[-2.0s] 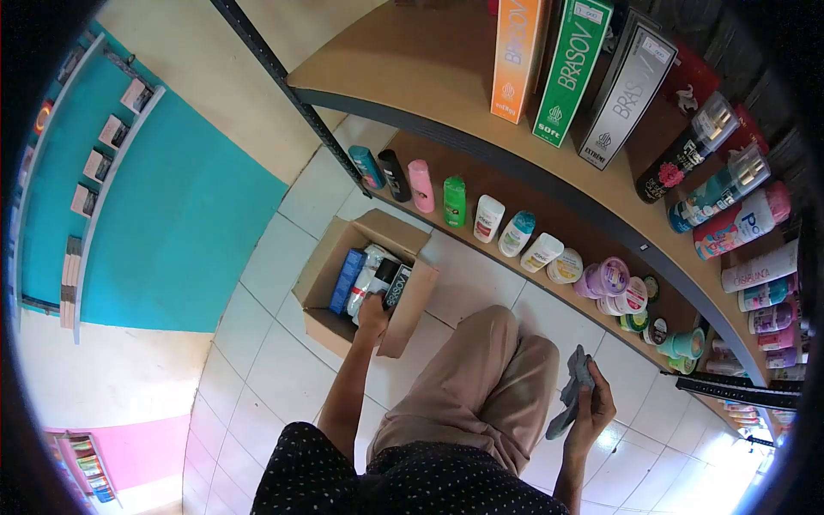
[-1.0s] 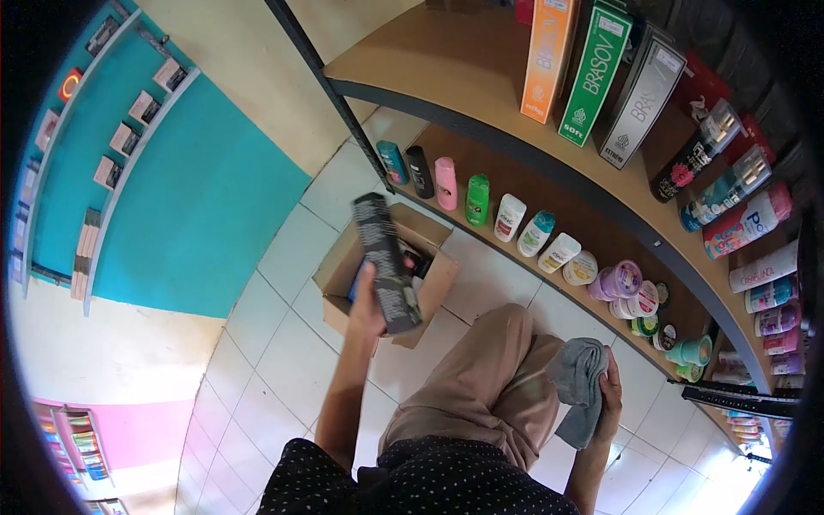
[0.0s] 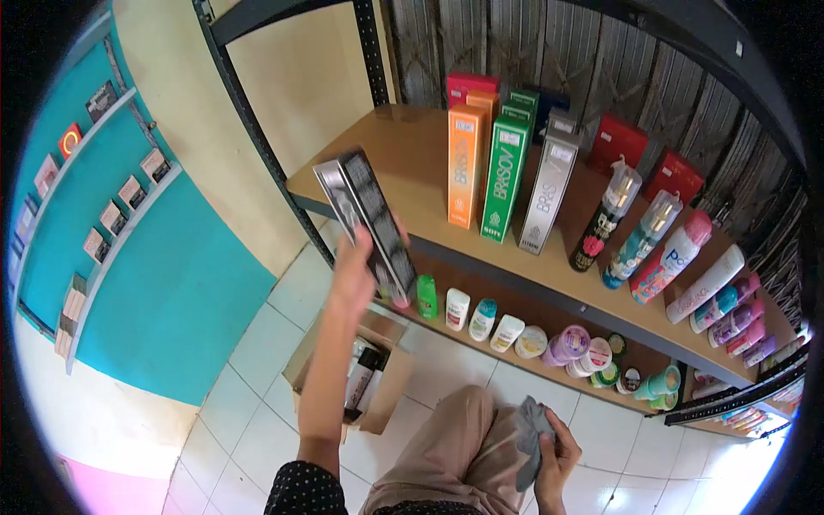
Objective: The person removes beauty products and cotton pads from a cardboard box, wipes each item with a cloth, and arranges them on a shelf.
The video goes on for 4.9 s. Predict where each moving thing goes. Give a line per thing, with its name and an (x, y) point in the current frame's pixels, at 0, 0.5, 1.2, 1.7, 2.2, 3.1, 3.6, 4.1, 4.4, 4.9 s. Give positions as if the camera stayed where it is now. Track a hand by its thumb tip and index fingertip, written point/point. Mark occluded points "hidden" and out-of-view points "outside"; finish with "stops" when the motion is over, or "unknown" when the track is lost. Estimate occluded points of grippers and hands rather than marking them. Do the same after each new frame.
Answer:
black Brasov perfume box: (367, 227) (421, 152) (425, 157) stops
blue Brasov perfume box: (325, 363) (325, 363) (325, 363) (325, 363) (325, 363) (325, 363) (325, 363) (314, 361) (300, 328) (363, 348)
grey cloth: (525, 440) (551, 438) (550, 444) (434, 439) (389, 397) (436, 428) (442, 439) (443, 437) (428, 431) (391, 413)
left hand: (364, 226)/(387, 212) (422, 151)/(422, 134) (313, 277)/(295, 266) (337, 438)/(313, 449) (334, 440)/(315, 442) (324, 475)/(312, 466) (325, 339)/(333, 323) (305, 356)/(317, 347) (286, 330)/(289, 311) (337, 291)/(370, 282)
right hand: (542, 436)/(545, 414) (567, 431)/(567, 412) (563, 438)/(563, 421) (413, 421)/(421, 424) (378, 377)/(386, 375) (434, 402)/(430, 406) (445, 421)/(450, 422) (444, 418)/(450, 417) (378, 380)/(399, 359) (369, 391)/(387, 368)

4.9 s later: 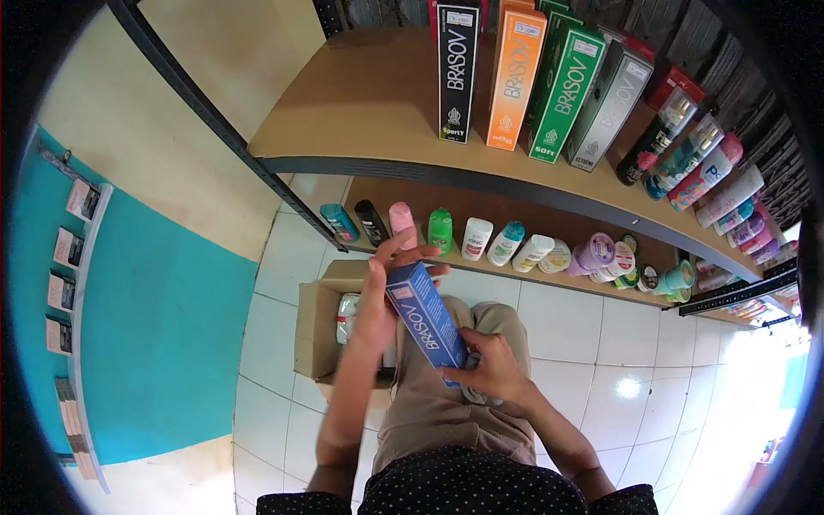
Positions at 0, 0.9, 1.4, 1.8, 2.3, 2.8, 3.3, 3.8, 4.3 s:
blue Brasov perfume box: (426, 323) (442, 384) (325, 231) (398, 63) stops
white spray can with black cap: (375, 337) (375, 337) (375, 337) (375, 337) (375, 337) (375, 337) (371, 328) (365, 329) (444, 265)
grey cloth: (479, 384) (496, 400) (503, 406) (498, 402) (499, 402) (502, 405) (500, 405) (485, 380) (460, 279)
left hand: (392, 269)/(418, 241) (437, 362)/(440, 357) (349, 231)/(338, 204) (411, 56)/(392, 38) (411, 63)/(395, 40) (376, 85)/(353, 53) (382, 340)/(363, 333) (366, 330)/(360, 321) (446, 342)/(432, 291)
right hand: (446, 369)/(453, 334) (455, 411)/(442, 388) (518, 390)/(505, 377) (515, 382)/(503, 371) (512, 393)/(497, 383) (517, 395)/(502, 383) (514, 393)/(500, 381) (499, 364)/(492, 338) (437, 336)/(404, 308)

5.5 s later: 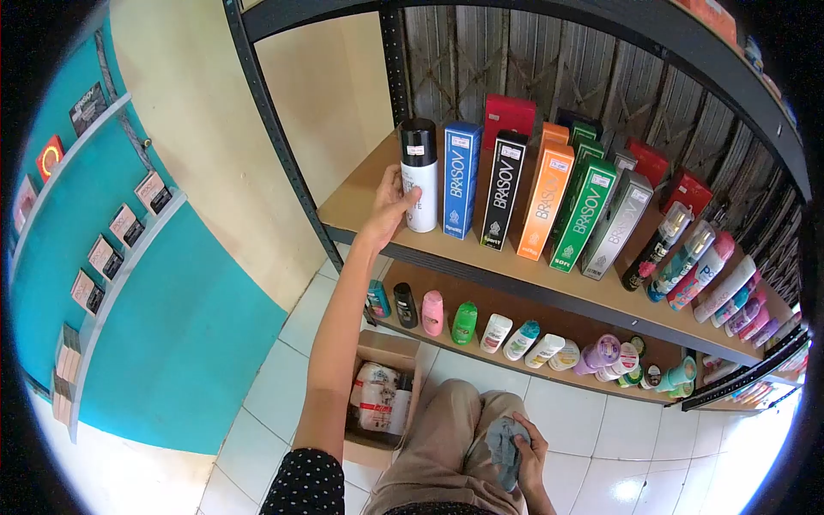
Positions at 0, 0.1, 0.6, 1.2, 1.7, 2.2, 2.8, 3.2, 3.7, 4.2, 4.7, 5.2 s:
white spray can with black cap: (400, 406) (400, 406) (400, 406) (402, 395) (373, 380) (458, 379) (352, 177) (386, 167) stops
grey cloth: (506, 448) (508, 448) (509, 450) (523, 441) (524, 436) (515, 436) (503, 436) (512, 435) (541, 423) (480, 440) (467, 458) (467, 458)
left hand: (423, 188)/(413, 167) (425, 190)/(412, 166) (431, 198)/(408, 164) (403, 405)/(393, 400) (364, 381)/(370, 375) (432, 378)/(441, 357) (358, 184)/(345, 167) (383, 176)/(383, 153) (364, 202)/(336, 179) (496, 415)/(504, 397) (480, 447)/(484, 441) (481, 447)/(485, 441)
right hand: (516, 441)/(514, 418) (519, 442)/(516, 419) (521, 441)/(519, 419) (534, 430)/(533, 410) (542, 422)/(533, 403) (475, 395)/(469, 367) (516, 431)/(514, 409) (520, 430)/(518, 407) (559, 413)/(551, 395) (530, 414)/(526, 395) (650, 206)/(645, 159) (651, 204)/(642, 170)

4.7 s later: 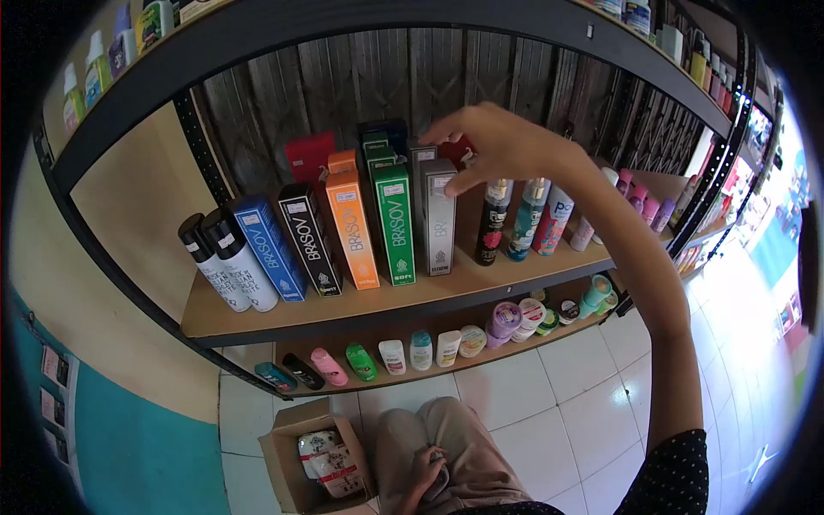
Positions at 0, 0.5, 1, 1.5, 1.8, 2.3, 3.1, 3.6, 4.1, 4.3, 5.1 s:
grey cloth: (438, 474) (437, 474) (438, 474) (436, 475) (439, 475) (437, 474) (437, 475) (416, 425) (470, 445) (479, 438) (427, 450)
cotton pad pack with red stripe: (337, 473) (337, 473) (337, 473) (337, 473) (337, 473) (337, 473) (337, 473) (337, 473) (337, 473) (346, 469) (312, 465)
silver Brasov perfume box: (439, 219) (447, 219) (454, 218) stops
silver Brasov perfume box: (422, 167) (422, 167) (422, 167) (422, 167) (422, 167) (423, 178) (439, 175) (441, 169) stops
left hand: (442, 458)/(443, 452) (442, 459)/(443, 452) (442, 458)/(442, 452) (442, 458)/(442, 453) (444, 458)/(444, 451) (442, 459)/(442, 453) (443, 459)/(444, 452) (392, 408)/(389, 401) (325, 449)/(308, 447) (338, 461)/(322, 464) (298, 454)/(293, 445)
right hand: (454, 188)/(433, 143) (461, 182)/(438, 153) (464, 193)/(441, 157) (463, 189)/(441, 153) (443, 142)/(434, 112) (431, 163)/(422, 145) (451, 160)/(441, 141) (399, 401)/(376, 361) (467, 442)/(453, 432) (474, 429)/(466, 420) (432, 450)/(413, 437)

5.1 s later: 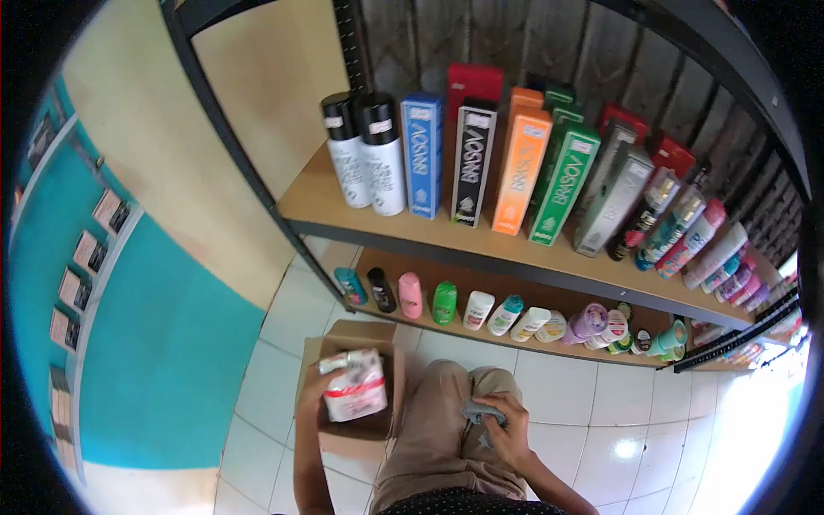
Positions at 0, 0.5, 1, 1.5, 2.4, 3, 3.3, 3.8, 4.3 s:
grey cloth: (484, 417) (464, 366) (493, 403) (474, 406) stops
left hand: (345, 370)/(343, 359) (449, 333)/(465, 324) (494, 342)/(501, 342) (471, 356)/(477, 358) (472, 354)/(477, 357) (473, 354)/(478, 357) (471, 355)/(476, 358) (472, 355)/(478, 358) (477, 354)/(484, 357)
right hand: (487, 419)/(478, 399) (466, 392)/(464, 351) (576, 83)/(562, 62) (571, 107)/(549, 92) (573, 101)/(559, 84) (580, 126)/(559, 107) (582, 125)/(558, 105) (586, 123)/(562, 98) (602, 154)/(578, 124)

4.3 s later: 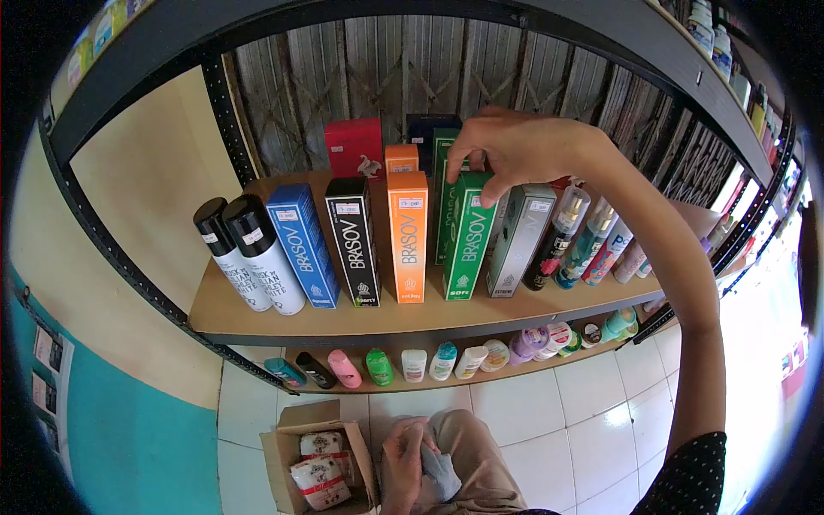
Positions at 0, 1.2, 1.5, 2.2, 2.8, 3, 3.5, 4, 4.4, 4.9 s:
right hand: (493, 203)/(459, 176) (415, 174)/(386, 155) (422, 172)/(393, 155) (418, 168)/(390, 150) (403, 140)/(383, 124) (408, 182)/(392, 152) (435, 210)/(405, 186) (443, 206)/(403, 173) (367, 189)/(352, 144) (359, 210)/(338, 178)

